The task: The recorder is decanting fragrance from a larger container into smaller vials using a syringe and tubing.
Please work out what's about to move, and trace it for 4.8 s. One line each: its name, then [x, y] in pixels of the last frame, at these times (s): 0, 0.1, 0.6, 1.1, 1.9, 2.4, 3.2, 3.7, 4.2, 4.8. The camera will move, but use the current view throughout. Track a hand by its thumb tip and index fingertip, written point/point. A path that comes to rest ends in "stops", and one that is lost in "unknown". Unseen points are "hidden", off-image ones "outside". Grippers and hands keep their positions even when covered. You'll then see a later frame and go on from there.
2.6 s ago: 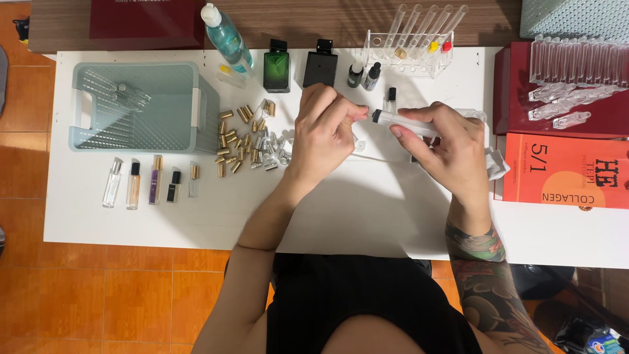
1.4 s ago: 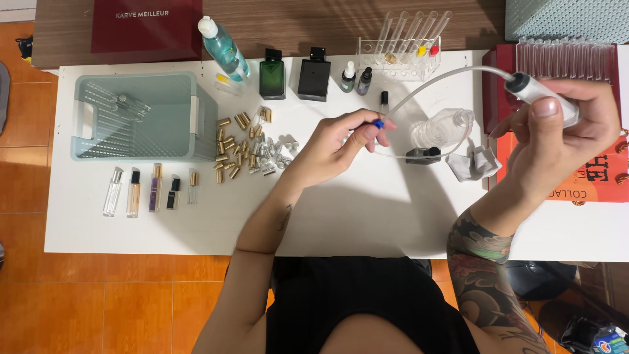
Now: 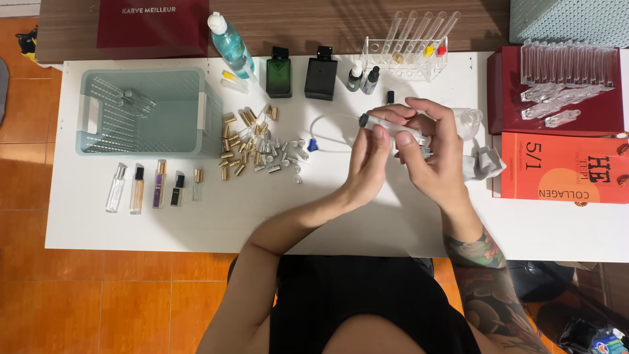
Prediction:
clear plastic syringe: [395, 131] [392, 129] [381, 128] [359, 137] [364, 147] [365, 146] [480, 118] [483, 83] [477, 104] [475, 104]
clear tubing with blue clamp: [313, 145] [302, 140] [313, 118] [307, 102] [308, 97] [311, 96] [338, 140] [349, 178] [340, 179] [340, 179]
left hand: [381, 130]/[402, 124] [374, 125]/[396, 122] [348, 120]/[382, 112] [332, 108]/[355, 125] [325, 95]/[347, 115] [329, 94]/[350, 114] [405, 156]/[426, 134] [386, 114]/[392, 98] [391, 121]/[388, 117] [390, 122]/[389, 119]
right hand: [401, 133]/[413, 108] [407, 138]/[418, 110] [404, 141]/[399, 156] [376, 161]/[379, 162] [382, 181]/[387, 183] [386, 181]/[392, 183] [477, 133]/[462, 112] [501, 76]/[468, 74] [550, 127]/[467, 126] [562, 96]/[484, 129]

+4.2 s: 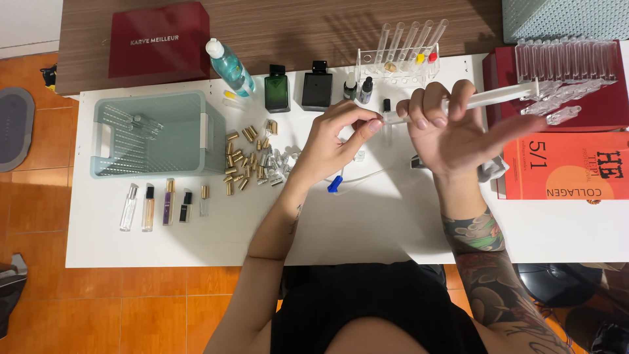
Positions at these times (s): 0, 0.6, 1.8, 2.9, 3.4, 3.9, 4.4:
clear plastic syringe: [462, 103] [461, 104] [464, 115] [475, 132] [355, 139] [340, 156] [423, 120]
clear tubing with blue clamp: [335, 184] [335, 184] [341, 193] [343, 174] [316, 169] [307, 137] [326, 115]
left hand: [380, 126]/[377, 122] [380, 127]/[378, 124] [387, 138]/[387, 139] [365, 126]/[371, 125] [282, 104]/[292, 107] [231, 84]/[254, 73] [324, 113]/[326, 100]
right hand: [535, 121]/[454, 125] [546, 90]/[471, 128] [548, 93]/[478, 136] [558, 142]/[475, 157] [331, 168]/[328, 131] [337, 167]/[326, 153] [413, 127]/[407, 107]

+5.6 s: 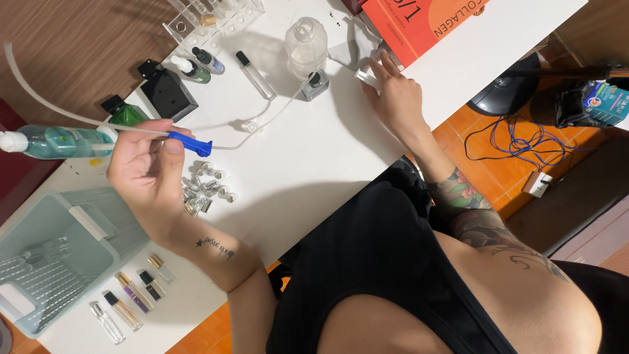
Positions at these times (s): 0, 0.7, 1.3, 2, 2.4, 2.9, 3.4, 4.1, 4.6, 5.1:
clear plastic syringe: [368, 77] [271, 148] [282, 159] [409, 27] outside outside outside outside outside [298, 24]
clear tubing with blue clamp: [191, 144] hidden [229, 183] [192, 168] [198, 170] [205, 196] stops
small clear glass vial: [248, 126] [248, 126] [248, 126] [248, 126] [248, 126] [252, 130] [232, 98] [253, 107] [261, 99] [265, 104]
left hand: [178, 137]/[167, 129] [224, 139]/[219, 128] [260, 177]/[247, 171] [235, 153]/[218, 135] [237, 146]/[223, 131] [255, 135]/[240, 127] [233, 107]/[212, 101] [251, 116]/[230, 108] [258, 110]/[237, 103] [261, 117]/[241, 110]
right hand: [367, 84]/[374, 58] [250, 160]/[239, 140] [268, 179]/[268, 167] outside/[408, 16] outside outside outside outside outside outside/[315, 26]

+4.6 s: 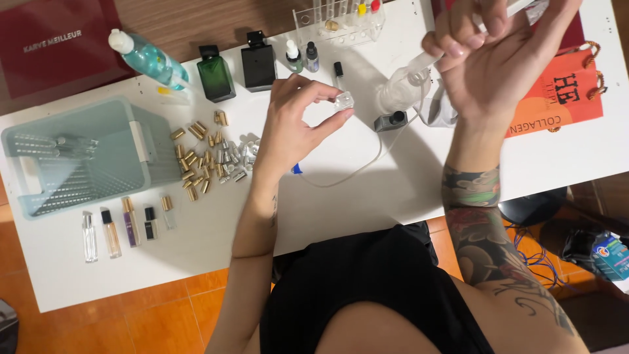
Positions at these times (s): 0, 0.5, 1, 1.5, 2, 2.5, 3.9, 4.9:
clear plastic syringe: [467, 32] [429, 54] [412, 63] [414, 64] [409, 66] [394, 71] [463, 27] [453, 20]
small clear glass vial: [343, 100] [345, 108] [347, 111] [348, 110] [348, 109] [347, 110] [308, 131] [308, 131]
left hand: [349, 111]/[335, 96] [350, 118]/[337, 104] [352, 119]/[340, 106] [353, 119]/[341, 105] [354, 119]/[342, 105] [354, 120]/[341, 105] [318, 135]/[312, 109] [287, 96]/[285, 98]
right hand: outside/[494, 48] [494, 12]/[449, 63] [475, 16]/[438, 68] [473, 17]/[440, 69] [465, 19]/[442, 68] [436, 29]/[426, 55] [502, 22]/outside [516, 39]/[488, 21]

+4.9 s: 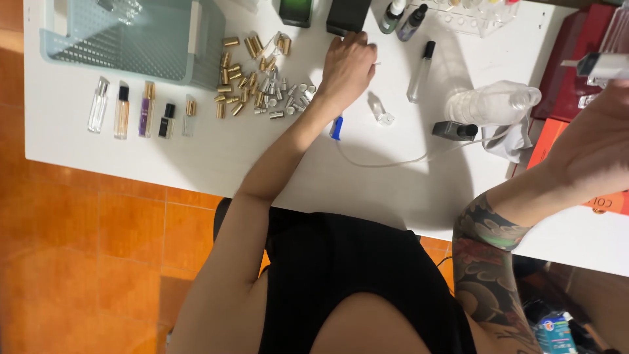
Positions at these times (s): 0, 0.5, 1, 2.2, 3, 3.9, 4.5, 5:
clear plastic syringe: [607, 66] [585, 62] [602, 62] [494, 87] [479, 96] outside outside [433, 126]
clear tubing with blue clamp: [337, 128] [331, 125] [337, 130] [371, 104] [385, 109] [421, 63] [411, 97] [317, 107]
left hand: [370, 61]/[367, 62] [362, 60]/[363, 58] [384, 64]/[381, 59] [410, 76]/[408, 61] [381, 52]/[408, 53] [419, 64]/[421, 80] [398, 180]/[425, 163] [393, 123]/[431, 98]
right hand: outside outside/[624, 80] outside [471, 96]/[494, 68] [460, 108]/[478, 83] outside outside [448, 167]/[504, 90]

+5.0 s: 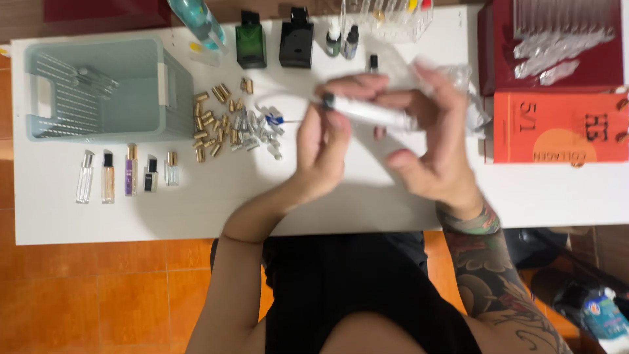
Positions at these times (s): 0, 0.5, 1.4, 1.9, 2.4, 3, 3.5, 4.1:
clear plastic syringe: [370, 111] [354, 129] [331, 166] [393, 86] [376, 99] [380, 118] [380, 121] [397, 113]
clear tubing with blue clamp: [274, 119] [294, 67] [297, 103] [309, 96] [305, 90] [314, 83] [318, 79] [322, 82]
left hand: [336, 116]/[367, 91] [312, 107]/[354, 114] [277, 139]/[327, 141] [366, 73]/[391, 72] [352, 77]/[378, 88] [350, 68]/[372, 85] [349, 66]/[371, 86] [360, 66]/[387, 75]
right hand: [389, 140]/[413, 69] [353, 133]/[350, 96] [345, 125]/[347, 114] [414, 114]/[415, 105] [384, 127]/[395, 130] [390, 147]/[400, 155] [394, 157]/[402, 167] [422, 160]/[432, 167]

